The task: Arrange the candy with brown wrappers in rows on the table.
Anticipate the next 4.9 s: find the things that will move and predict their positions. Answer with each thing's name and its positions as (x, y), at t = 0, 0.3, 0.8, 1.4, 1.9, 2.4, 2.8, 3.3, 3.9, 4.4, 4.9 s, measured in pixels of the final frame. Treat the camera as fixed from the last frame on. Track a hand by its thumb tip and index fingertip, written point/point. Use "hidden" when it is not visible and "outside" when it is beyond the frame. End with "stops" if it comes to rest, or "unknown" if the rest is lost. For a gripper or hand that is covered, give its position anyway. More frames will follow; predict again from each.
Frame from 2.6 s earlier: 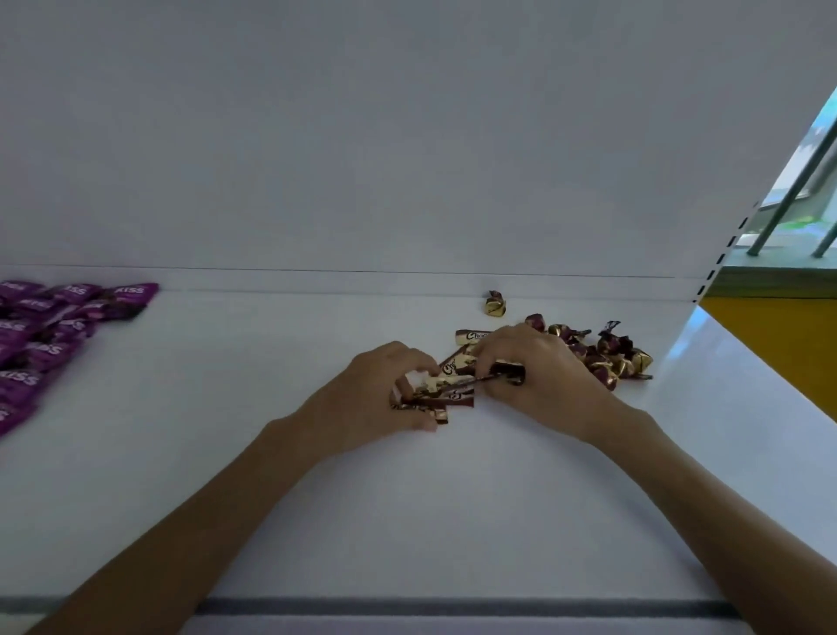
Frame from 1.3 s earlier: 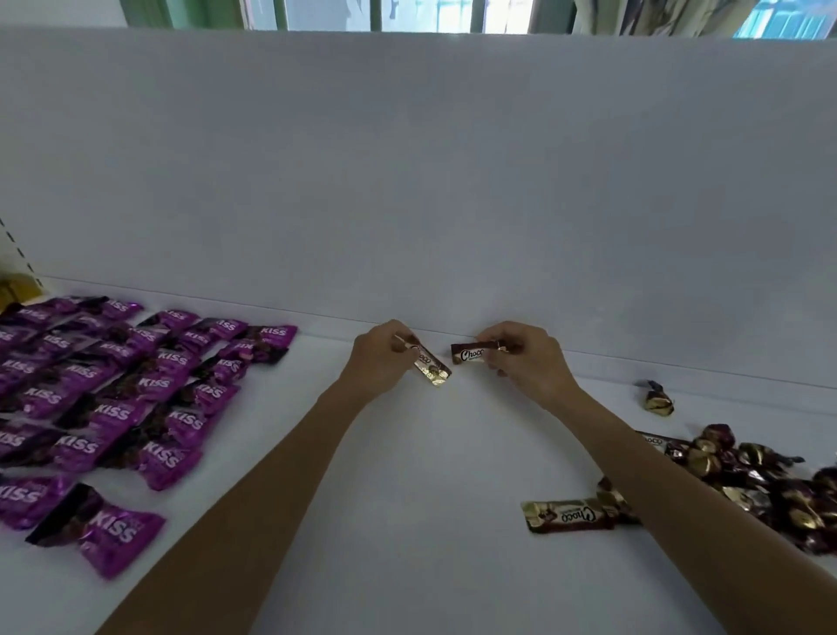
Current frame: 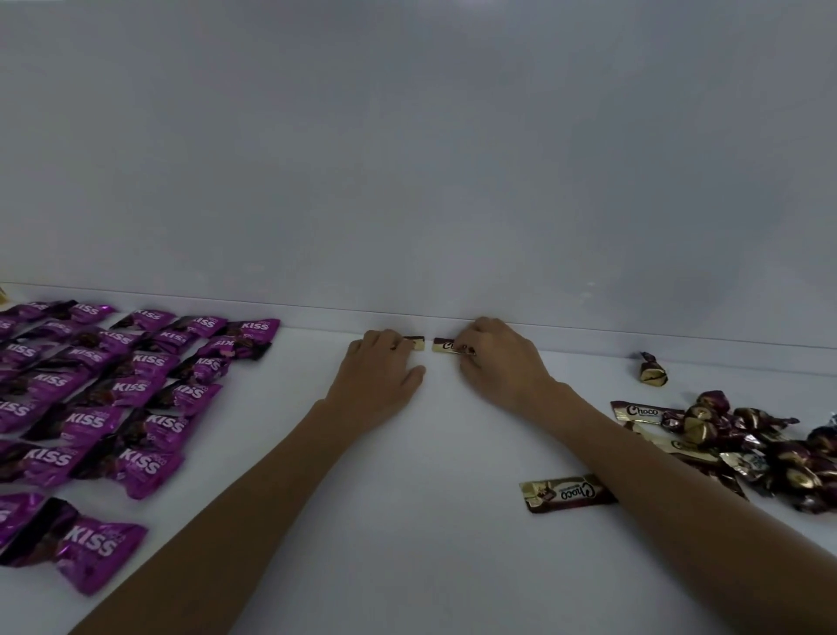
brown and cream Choco bar: hidden hidden hidden (655, 489) (626, 459) (494, 411) (431, 378) (394, 369) (412, 377) (388, 354) (395, 357)
brown and cream Choco bar: hidden hidden hidden hidden (686, 411) (577, 390) (496, 360) (465, 354) (456, 374) (443, 365) (443, 360)
left hand: (426, 362)/(410, 344) (431, 366)/(422, 338) (640, 459)/(628, 426) (670, 495)/(646, 454) (625, 453)/(630, 451) (510, 428)/(509, 392) (447, 384)/(433, 375) (420, 370)/(408, 346) (393, 357)/(381, 340) (408, 373)/(405, 350) (407, 378)/(408, 356)
right hand: (469, 350)/(458, 342) (484, 341)/(476, 327) (670, 401)/(652, 378) (697, 471)/(678, 439) (685, 404)/(672, 395) (583, 388)/(569, 395) (503, 371)/(501, 343) (480, 348)/(453, 351) (445, 377)/(450, 371) (457, 354)/(450, 360) (456, 356)/(452, 349)

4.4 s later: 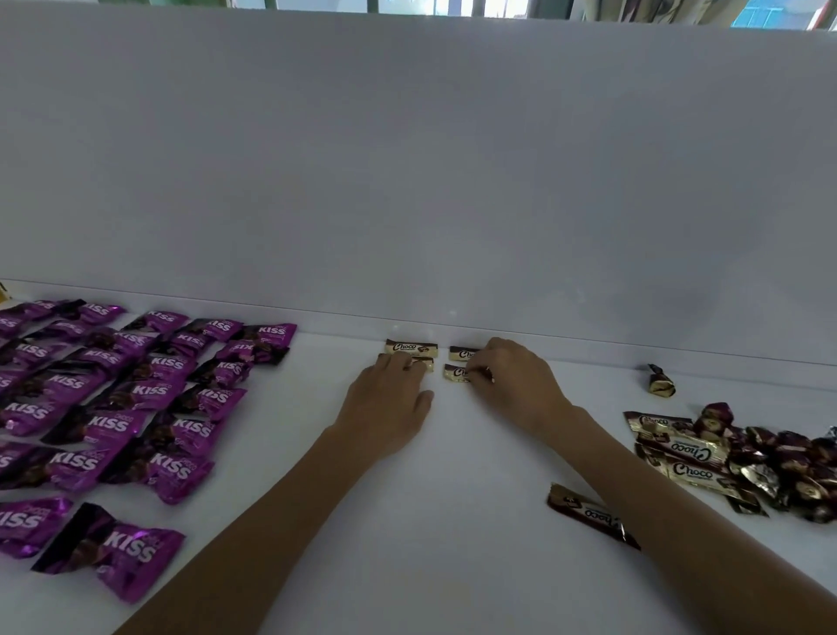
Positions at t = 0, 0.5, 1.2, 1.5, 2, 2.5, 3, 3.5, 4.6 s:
brown and cream Choco bar: (591, 513) (591, 513) (591, 513) (591, 513) (591, 513) (603, 511) (574, 470) (539, 459) (419, 408)
brown and cream Choco bar: hidden hidden hidden hidden (683, 443) (703, 450) (690, 443) (655, 451) (468, 396)
left hand: (430, 381)/(425, 358) (432, 386)/(427, 364) (431, 387)/(427, 361) (463, 393)/(453, 365) (619, 492)/(598, 464) (637, 521)/(615, 509) (587, 495)/(580, 462) (561, 474)/(550, 432) (436, 433)/(427, 399)
right hand: (476, 364)/(468, 368) (475, 365)/(469, 358) (475, 358)/(468, 353) (529, 355)/(516, 341) (701, 397)/(679, 382) (707, 449)/(700, 444) (730, 453)/(689, 425) (672, 456)/(657, 443) (477, 392)/(461, 387)

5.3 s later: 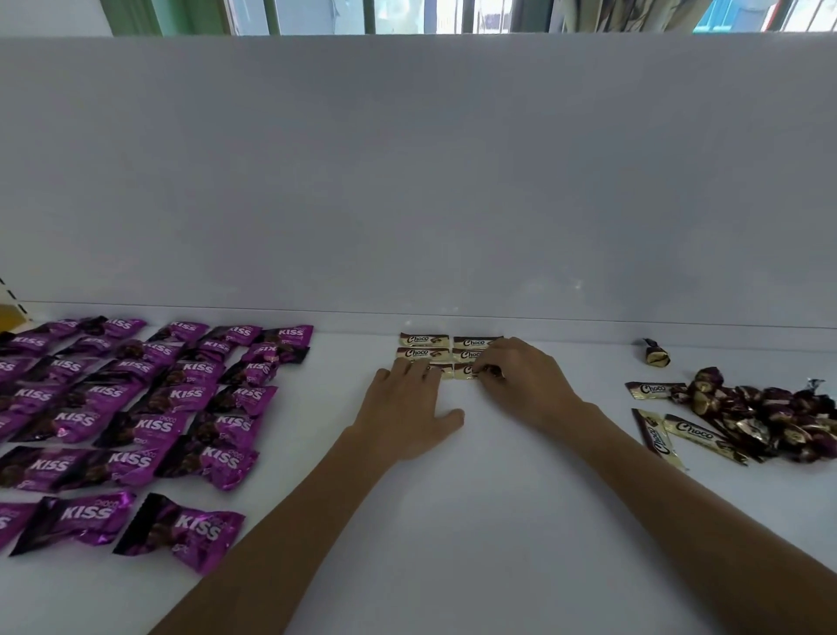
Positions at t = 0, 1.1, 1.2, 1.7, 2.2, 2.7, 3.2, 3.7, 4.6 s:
brown and cream Choco bar: (658, 439) (657, 436) (651, 439) (658, 467) (618, 477) (510, 464) (430, 413) (434, 401) (421, 389)
brown and cream Choco bar: (654, 390) (666, 392) (669, 393) (672, 406) (664, 400) (601, 440) (507, 399) (487, 396) (487, 390)
left hand: (461, 403)/(440, 367) (677, 439)/(659, 399) (696, 454)/(666, 409) (684, 479)/(669, 470) (645, 488)/(638, 454) (532, 475)/(526, 426) (435, 415)/(441, 384) (419, 420)/(413, 417) (496, 420)/(488, 403)
right hand: (486, 368)/(474, 366) (696, 388)/(671, 366) (705, 398)/(672, 377) (684, 400)/(660, 390) (670, 396)/(649, 387) (595, 457)/(576, 416) (509, 407)/(496, 384) (497, 401)/(479, 390) (561, 387)/(545, 365)

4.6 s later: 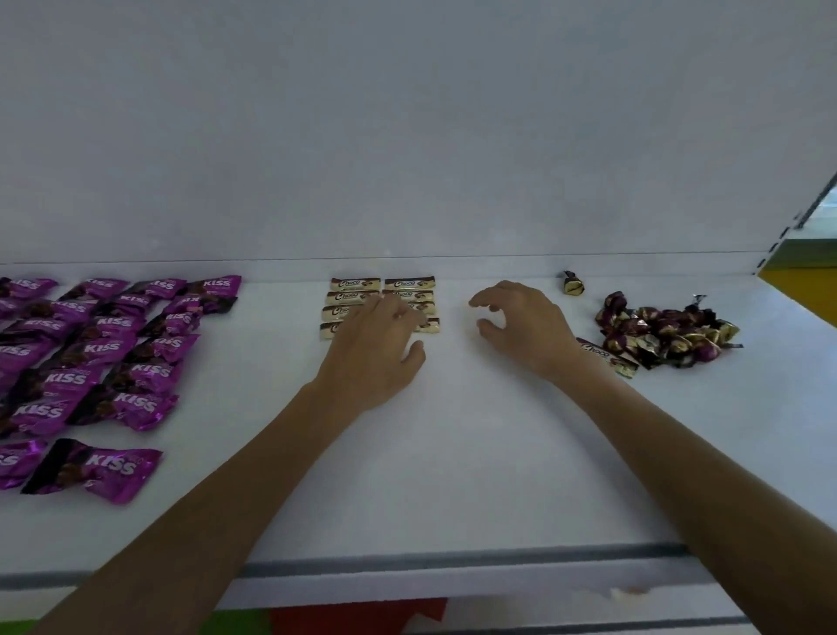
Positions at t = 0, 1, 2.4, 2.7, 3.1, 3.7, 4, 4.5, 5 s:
brown and cream Choco bar: (607, 357) (627, 368) (550, 388) (513, 379) (366, 353) (355, 349) (359, 342) (370, 336) (346, 342)
brown and cream Choco bar: hidden hidden (615, 356) (558, 362) (450, 359) (410, 347) (403, 341) (414, 340) (418, 340)
left hand: (415, 347)/(413, 334) (640, 366)/(641, 347) (583, 393)/(566, 373) (543, 383)/(530, 363) (376, 354)/(370, 340) (367, 380)/(356, 363) (369, 371)/(369, 338) (388, 364)/(386, 345) (621, 347)/(622, 328)
right hand: (481, 315)/(468, 297) (725, 350)/(702, 355) (619, 361)/(616, 353) (579, 353)/(577, 368) (450, 353)/(438, 353) (419, 344)/(407, 342) (415, 339)/(403, 334) (449, 326)/(431, 311) (679, 323)/(654, 310)

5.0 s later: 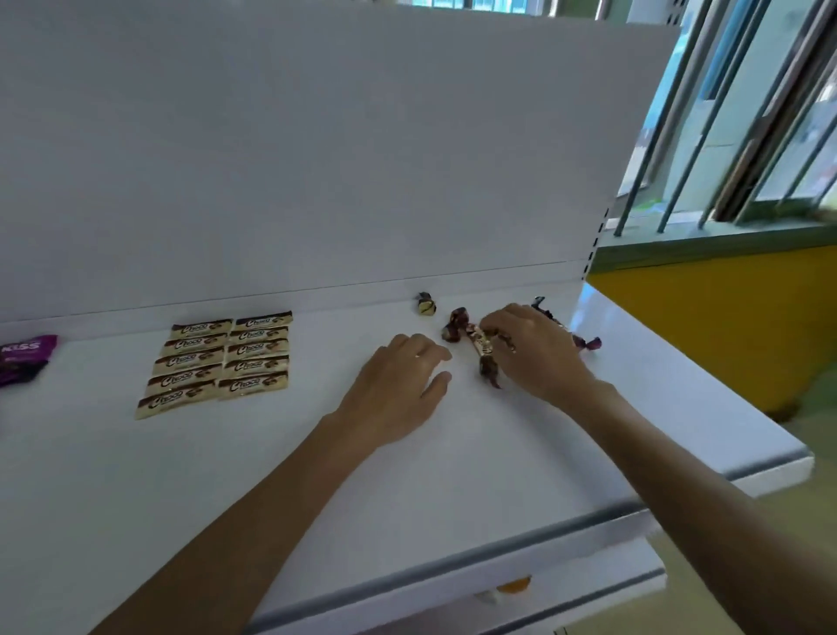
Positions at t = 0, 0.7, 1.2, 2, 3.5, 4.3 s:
brown and cream Choco bar: (480, 342) (492, 357) (464, 333) (225, 389) (178, 411) (189, 428)
brown and cream Choco bar: (528, 352) (530, 335) (521, 328) (302, 373) (265, 405) (248, 408)
left hand: (446, 363)/(452, 344) (495, 350)/(484, 346) (480, 334)/(481, 325) (234, 398)/(231, 369) (175, 424)/(174, 388) (177, 434)/(166, 415)
right hand: (499, 333)/(482, 323) (540, 334)/(529, 328) (535, 313)/(501, 316) (314, 360)/(291, 368) (269, 409)/(271, 408) (261, 410)/(254, 413)

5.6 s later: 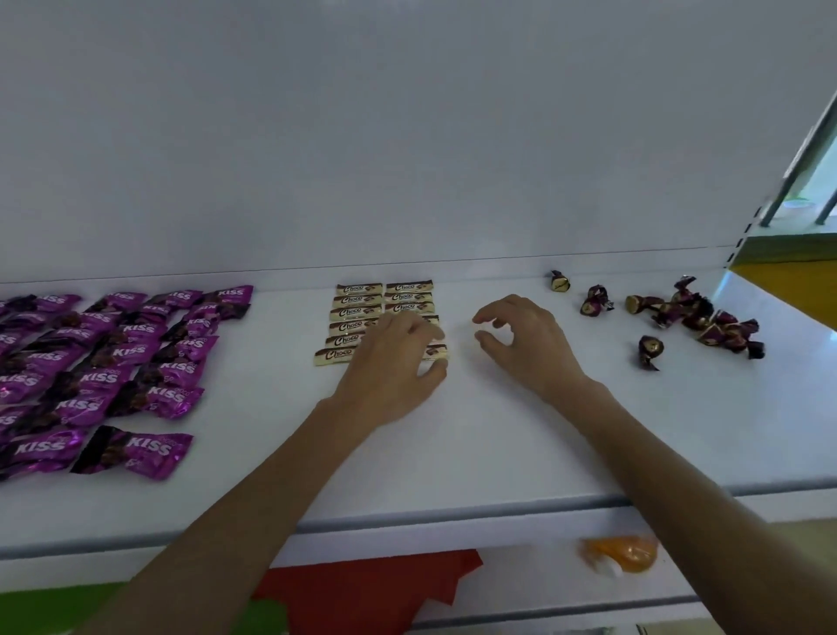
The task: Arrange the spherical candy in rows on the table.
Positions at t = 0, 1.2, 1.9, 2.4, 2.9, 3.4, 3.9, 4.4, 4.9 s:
brown and cream Choco bar: hidden (623, 328) (623, 328) (623, 328) (623, 328) (633, 282) (554, 316) (445, 361) (372, 376)
round maroon and gold candy: (558, 280) (606, 290) (618, 253) (608, 273) stops
left hand: (444, 355)/(442, 328) (624, 294)/(620, 291) (628, 269)/(611, 257) (620, 268)/(613, 277) (652, 298)/(638, 290) (663, 279)/(641, 264) (577, 310)/(574, 289) (455, 370)/(451, 365) (363, 416)/(356, 395)
right hand: (479, 330)/(475, 319) (675, 303)/(670, 304) (615, 265)/(616, 253) (633, 300)/(631, 293) (648, 305)/(642, 295) (674, 267)/(688, 265) (595, 324)/(602, 302) (462, 363)/(470, 344) (367, 385)/(359, 376)

